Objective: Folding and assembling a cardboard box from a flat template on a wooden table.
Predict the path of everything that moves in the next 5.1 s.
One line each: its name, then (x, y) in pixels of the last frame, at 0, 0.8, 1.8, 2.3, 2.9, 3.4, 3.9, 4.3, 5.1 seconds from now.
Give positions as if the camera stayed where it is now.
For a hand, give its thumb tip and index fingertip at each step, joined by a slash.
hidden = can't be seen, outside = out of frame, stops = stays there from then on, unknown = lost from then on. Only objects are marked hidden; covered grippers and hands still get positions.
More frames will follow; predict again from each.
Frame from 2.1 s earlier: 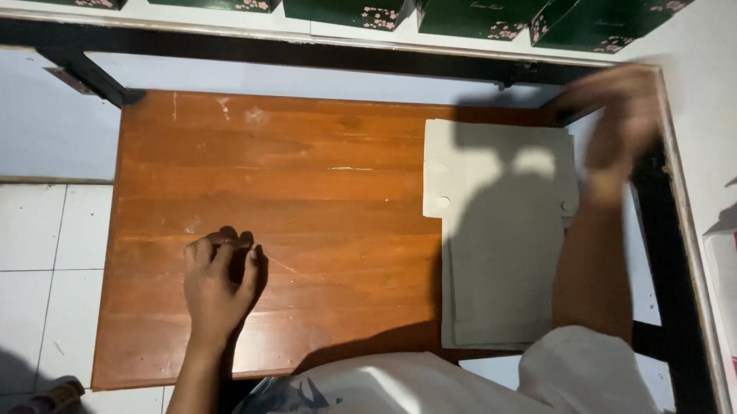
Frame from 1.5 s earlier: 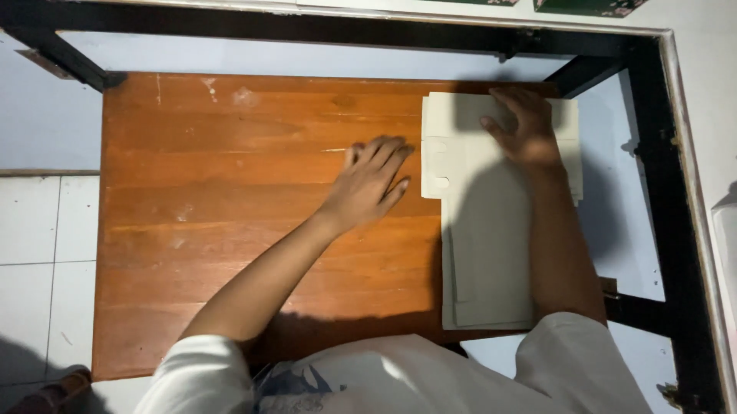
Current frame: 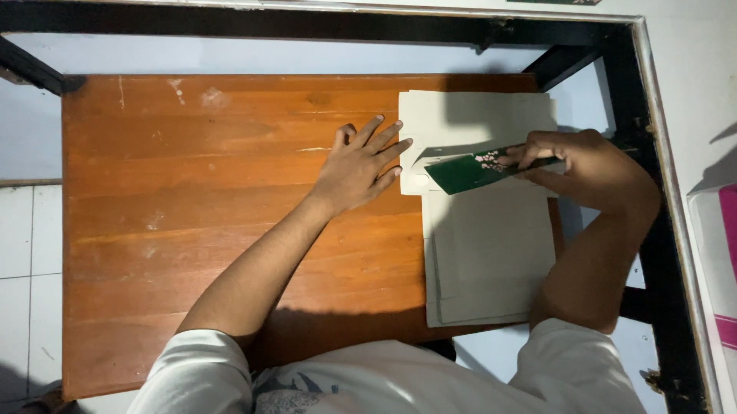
cardboard box template with green floral print: (489, 201) (526, 298) (372, 277) (291, 265) (286, 262) (284, 273) (289, 266) (290, 264) (287, 283)
left hand: (399, 169)/(409, 143) (411, 187)/(411, 147) (317, 211)/(353, 201) (172, 253)/(157, 221) (296, 235)/(276, 187) (281, 236)/(275, 195) (313, 251)/(299, 200) (315, 249)/(297, 198) (321, 270)/(314, 235)
right hand: (525, 180)/(516, 170) (569, 364)/(525, 341) unknown

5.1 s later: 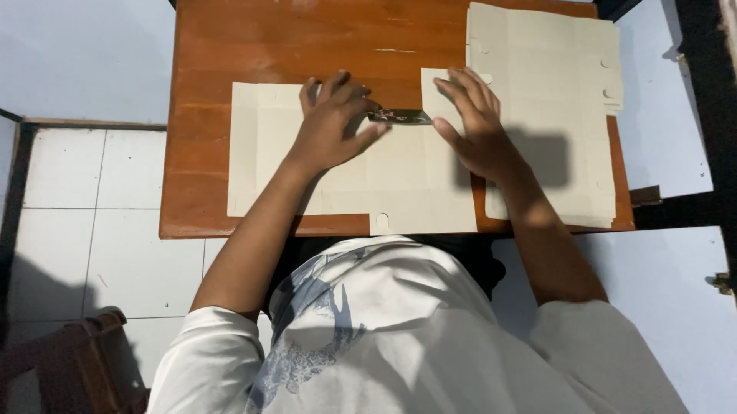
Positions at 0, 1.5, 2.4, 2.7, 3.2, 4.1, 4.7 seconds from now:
cardboard box template with green floral print: (352, 152) (347, 148) (344, 149) (346, 148) (343, 148) (343, 148) (341, 140)
left hand: (387, 133)/(380, 110) (379, 139)/(380, 85) (397, 146)/(401, 112) (383, 213)/(419, 140) (397, 214)/(418, 136) (410, 205)/(422, 122) (416, 184)/(423, 102)
right hand: (436, 125)/(433, 87) (372, 192)/(391, 161) (444, 76)/(444, 50) (432, 104)/(439, 60) (426, 128)/(437, 138) (463, 215)/(473, 160) (453, 151)/(458, 124)

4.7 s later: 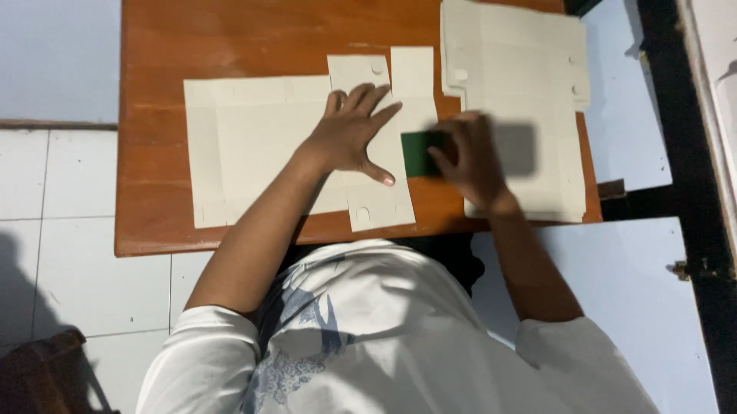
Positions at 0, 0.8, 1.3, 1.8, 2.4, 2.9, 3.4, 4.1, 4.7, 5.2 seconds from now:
left hand: (395, 188)/(398, 104) (396, 199)/(399, 115) (371, 127)/(357, 89) (324, 134)/(308, 89) (341, 136)/(338, 108) (340, 142)/(326, 106) (283, 122)/(280, 128) (289, 95)/(285, 99) (295, 108)/(303, 104) (299, 115)/(301, 104)
right hand: (430, 154)/(434, 126) (442, 172)/(460, 115) (434, 151)/(426, 102) (384, 178)/(374, 120) (334, 162)/(326, 125) (334, 159)/(324, 124) (333, 159)/(323, 125) (325, 230)/(309, 179) (324, 218)/(313, 198) (307, 190)/(311, 182)

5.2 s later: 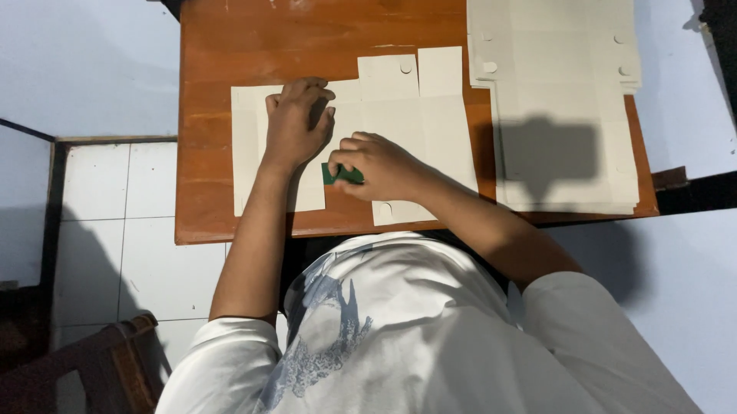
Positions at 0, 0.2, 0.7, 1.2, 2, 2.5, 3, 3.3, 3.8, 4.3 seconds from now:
cardboard box template with green floral print: (351, 143) (352, 143) (348, 142) (349, 143) (346, 142) (347, 142) (346, 143) (345, 143) (338, 137) (333, 134)
left hand: (330, 111)/(332, 100) (329, 109)/(333, 99) (329, 110)/(331, 99) (316, 102)/(326, 95) (291, 112)/(276, 105) (309, 100)/(250, 71) (286, 105)/(256, 64) (248, 107)/(213, 64) (273, 156)/(256, 121) (282, 181)/(277, 165)
right hand: (338, 182)/(342, 174) (323, 190)/(337, 174) (336, 186)/(360, 167) (356, 160)/(367, 149) (319, 147)/(322, 114) (317, 169)/(306, 127) (316, 167)/(301, 126) (315, 165)/(301, 125) (299, 160)/(290, 132) (293, 126)/(285, 97)

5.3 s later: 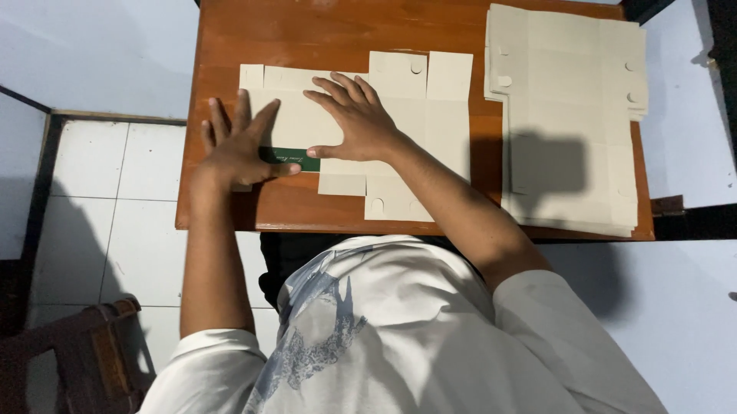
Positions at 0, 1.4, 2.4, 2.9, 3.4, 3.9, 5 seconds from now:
left hand: (299, 171)/(276, 101) (238, 110)/(240, 99) (236, 119)/(237, 93) (243, 122)/(246, 85) (250, 207)/(251, 133) (251, 172)/(241, 136) (254, 182)/(233, 120)
right hand: (308, 155)/(305, 92) (300, 197)/(293, 107) (300, 191)/(294, 109) (305, 186)/(293, 108) (304, 185)/(292, 109) (304, 184)/(292, 109) (303, 175)/(293, 111)

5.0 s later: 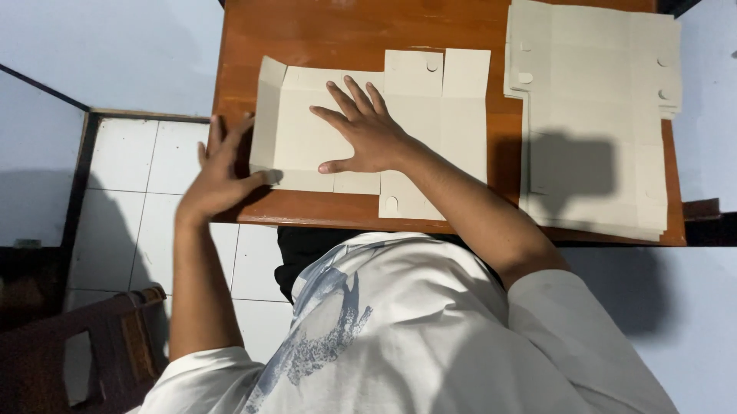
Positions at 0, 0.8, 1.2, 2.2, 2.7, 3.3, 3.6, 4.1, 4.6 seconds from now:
cardboard box template with green floral print: (368, 132) (370, 133) (371, 133) (371, 133) (375, 135) (380, 142) (381, 142) (384, 144) (390, 143)
left hand: (273, 178)/(255, 118) (295, 130)/(289, 92) (283, 124)/(280, 91) (274, 132)/(266, 127) (349, 119)/(349, 115) (355, 128)/(325, 96) (336, 130)/(326, 106) (332, 194)/(321, 174) (388, 213)/(373, 134)
right hand: (320, 173)/(312, 109) (310, 159)/(302, 117) (311, 159)/(299, 117) (366, 175)/(348, 131) (383, 104)/(373, 80) (364, 141)/(367, 100) (363, 136)/(368, 95) (363, 132)/(368, 92) (375, 119)/(373, 75)

